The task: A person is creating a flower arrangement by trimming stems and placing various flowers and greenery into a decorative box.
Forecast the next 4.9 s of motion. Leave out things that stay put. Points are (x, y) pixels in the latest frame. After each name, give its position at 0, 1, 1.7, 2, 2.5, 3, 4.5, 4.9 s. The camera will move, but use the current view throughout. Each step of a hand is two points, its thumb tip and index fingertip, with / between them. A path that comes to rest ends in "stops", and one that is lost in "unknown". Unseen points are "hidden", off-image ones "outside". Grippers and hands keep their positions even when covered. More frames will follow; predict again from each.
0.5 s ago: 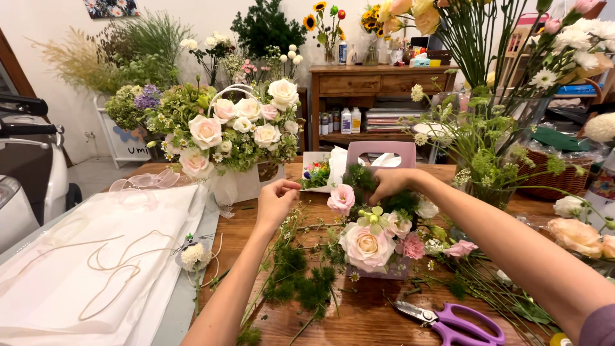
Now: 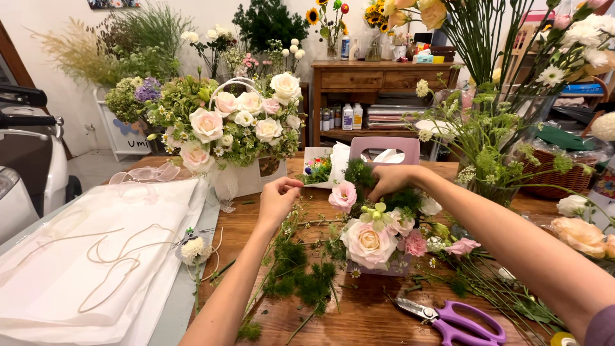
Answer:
short green fern sprig: (359, 176) (362, 181) (362, 179) (360, 181) (368, 186) (369, 189) (374, 183) (384, 193)
left hand: (299, 190)/(304, 185) (301, 197)/(308, 191) (301, 197)/(308, 192) (302, 198)/(308, 193) (302, 203)/(308, 197) (303, 205)/(308, 199) (339, 156)/(347, 152) (331, 161)/(338, 154)
right hand: (373, 197)/(374, 195) (371, 202)/(364, 193) (374, 203)/(366, 197) (371, 204)/(360, 194) (376, 206)/(362, 193) (377, 208)/(364, 202) (374, 191)/(371, 176) (373, 191)/(377, 167)

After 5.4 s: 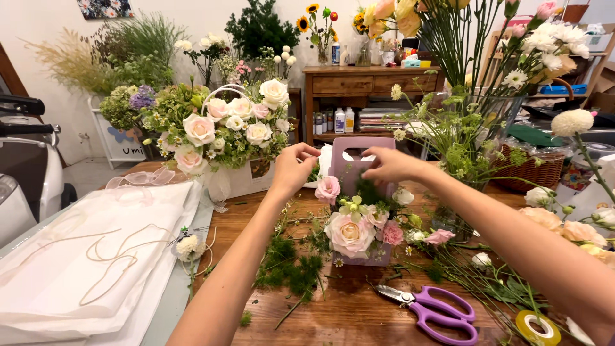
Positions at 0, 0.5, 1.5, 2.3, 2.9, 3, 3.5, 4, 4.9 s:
bushy green fern branch: (289, 267) (289, 267) (289, 267) (289, 267) (289, 267) (289, 267) (298, 274) (277, 259) (278, 264)
left hand: (314, 161)/(321, 155) (312, 164)/(319, 159) (313, 163)/(320, 157) (308, 177)/(313, 173) (263, 239)/(262, 239) (251, 226)/(248, 223) (304, 273)/(304, 264) (281, 229)/(286, 228) (326, 169)/(331, 164)
right hand: (363, 177)/(362, 157) (379, 196)/(380, 192) (350, 179)/(363, 165) (359, 179)/(354, 173) (339, 180)/(333, 178) (336, 191)/(330, 190) (336, 224)/(328, 224) (426, 245)/(420, 249) (404, 172)/(394, 173)

